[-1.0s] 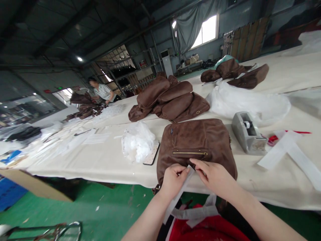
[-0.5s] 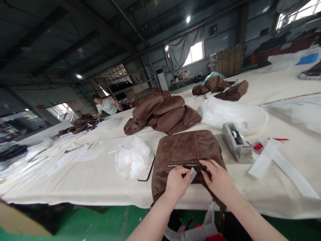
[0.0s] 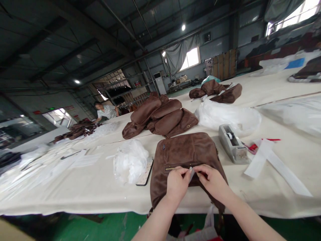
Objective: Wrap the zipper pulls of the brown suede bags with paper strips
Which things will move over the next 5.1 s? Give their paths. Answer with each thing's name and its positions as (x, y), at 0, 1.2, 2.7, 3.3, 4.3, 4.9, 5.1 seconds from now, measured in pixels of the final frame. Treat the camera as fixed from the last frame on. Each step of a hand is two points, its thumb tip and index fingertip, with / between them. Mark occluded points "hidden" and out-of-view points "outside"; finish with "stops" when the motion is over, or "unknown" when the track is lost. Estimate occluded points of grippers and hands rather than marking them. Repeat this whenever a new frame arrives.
long white paper strip: (191, 174) (193, 170) (189, 174) (182, 191) (177, 210) (187, 208) (184, 211)
left hand: (190, 170)/(192, 175) (190, 182)/(193, 170) (190, 176)/(191, 182) (193, 174)/(192, 181) (190, 174)/(192, 184) (193, 174)/(195, 186) unknown
right hand: (200, 174)/(192, 171) (193, 168)/(196, 179) (238, 144)/(235, 147) (246, 155)/(246, 161) (192, 180)/(195, 186) (196, 184)/(198, 189) (200, 177)/(200, 182)

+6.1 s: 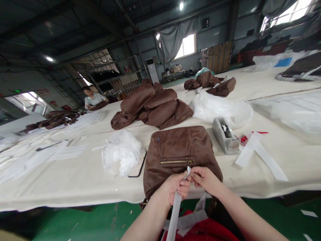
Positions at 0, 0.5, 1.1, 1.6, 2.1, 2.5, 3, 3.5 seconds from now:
long white paper strip: (176, 208) (184, 208) (162, 191) (190, 171) (179, 211) (190, 206) (228, 195) (228, 195)
left hand: (188, 170)/(189, 180) (191, 171)/(193, 183) (186, 178)/(187, 179) (187, 176)/(188, 183) (188, 181)/(186, 184) (194, 188)/(203, 202) (141, 160)/(145, 158) (145, 163)/(147, 161)
right hand: (189, 174)/(189, 180) (190, 173)/(194, 181) (187, 175)/(193, 184) (189, 175)/(194, 184) (188, 174)/(192, 183) (191, 172)/(189, 180) (207, 160)/(209, 164) (202, 158)/(208, 155)

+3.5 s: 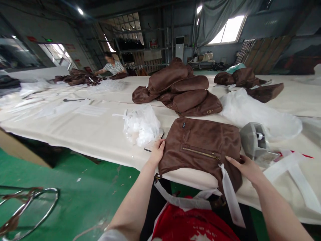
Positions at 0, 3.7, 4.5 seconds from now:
brown suede bag with front zipper: (202, 147) (256, 84) (256, 84)
brown suede bag: (208, 105) (201, 108) (216, 138)
right hand: (226, 157)/(231, 157) (191, 121)/(193, 118) (219, 161)/(210, 156)

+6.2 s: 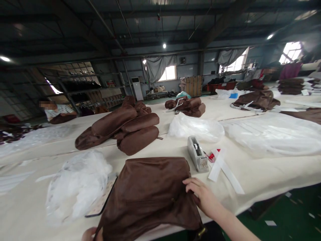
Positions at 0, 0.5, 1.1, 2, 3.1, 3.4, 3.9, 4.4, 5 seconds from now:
brown suede bag: (149, 195) (153, 189) stops
short white paper strip: hidden hidden hidden (217, 162) (217, 162) (216, 160) (212, 158) (185, 183) (161, 201)
wide white paper strip: (217, 165) (214, 168) (223, 163) (217, 171) hidden hidden hidden (216, 164) (216, 164)
right hand: (194, 193)/(186, 193) (215, 166)/(212, 161) (222, 158)/(222, 158) (217, 170)/(216, 167) (226, 168)/(228, 164) (227, 167)/(225, 164) (222, 164)/(219, 163) (196, 194)/(187, 185) (177, 193)/(177, 195)

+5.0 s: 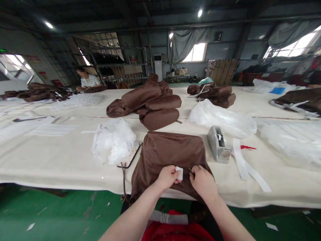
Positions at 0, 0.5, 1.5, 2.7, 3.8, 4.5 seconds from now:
right hand: (193, 172)/(193, 174) (188, 173)/(187, 175) (185, 171)/(185, 176) (182, 169)/(183, 176) (184, 171)/(184, 179) (225, 144)/(223, 148)

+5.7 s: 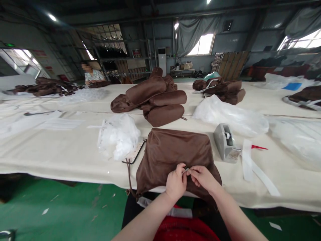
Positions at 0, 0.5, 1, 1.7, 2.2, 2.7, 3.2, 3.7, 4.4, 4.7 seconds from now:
short white paper strip: (186, 171) (187, 172) (189, 173) (189, 173) (189, 173) (191, 173) (190, 173) (194, 168) (196, 167) hidden
left hand: (183, 174)/(185, 166) (184, 173)/(188, 174) (187, 175)/(190, 177) (186, 175)/(185, 173) (187, 176)/(191, 173) (184, 170)/(188, 168) (192, 168)/(191, 167) (192, 168)/(192, 167) (193, 167)/(193, 166) (193, 163)/(194, 161)
right hand: (187, 170)/(187, 176) (187, 175)/(187, 179) (186, 175)/(189, 182) (192, 174)/(192, 178) (192, 173)/(195, 182) (190, 174)/(192, 180) (193, 174)/(191, 176) (199, 169)/(198, 172) (200, 170)/(200, 172) (201, 170)/(200, 171)

